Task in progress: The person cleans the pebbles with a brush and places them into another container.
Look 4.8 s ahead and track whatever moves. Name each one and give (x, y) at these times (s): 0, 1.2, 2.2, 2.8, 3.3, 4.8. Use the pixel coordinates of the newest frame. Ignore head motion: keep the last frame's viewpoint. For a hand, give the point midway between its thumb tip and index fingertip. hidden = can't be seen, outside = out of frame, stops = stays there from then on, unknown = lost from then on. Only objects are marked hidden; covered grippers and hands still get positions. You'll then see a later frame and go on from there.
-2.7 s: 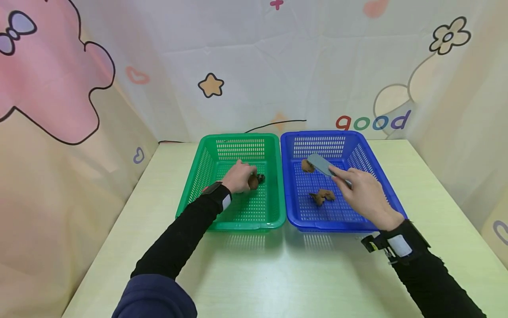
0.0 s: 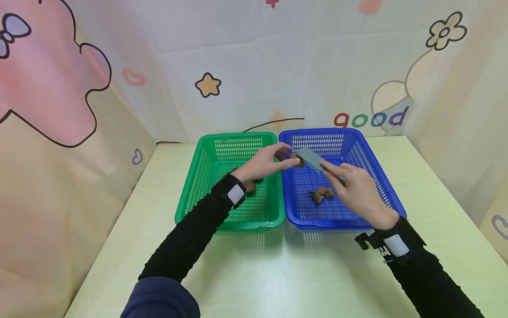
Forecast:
gray-blue scrub brush: (315, 162) (317, 162) (331, 154) (336, 154) (343, 144) (337, 165)
brown clump of mud: (299, 161) (299, 159) (294, 160) (302, 192) stops
left hand: (296, 157) (305, 165) (302, 166) (307, 165) (289, 162) (264, 158)
right hand: (322, 168) (324, 169) (336, 161) (341, 161) (348, 156) (342, 169)

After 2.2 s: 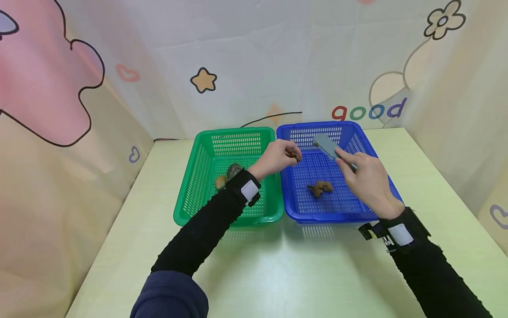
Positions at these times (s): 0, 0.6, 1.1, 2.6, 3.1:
gray-blue scrub brush: (329, 148) (334, 148) (341, 137) (335, 159) (335, 163)
brown clump of mud: (292, 155) (300, 187) stops
left hand: (301, 160) (305, 160) (287, 157) (262, 154) (264, 157)
right hand: (335, 155) (339, 155) (346, 150) (340, 163) (339, 168)

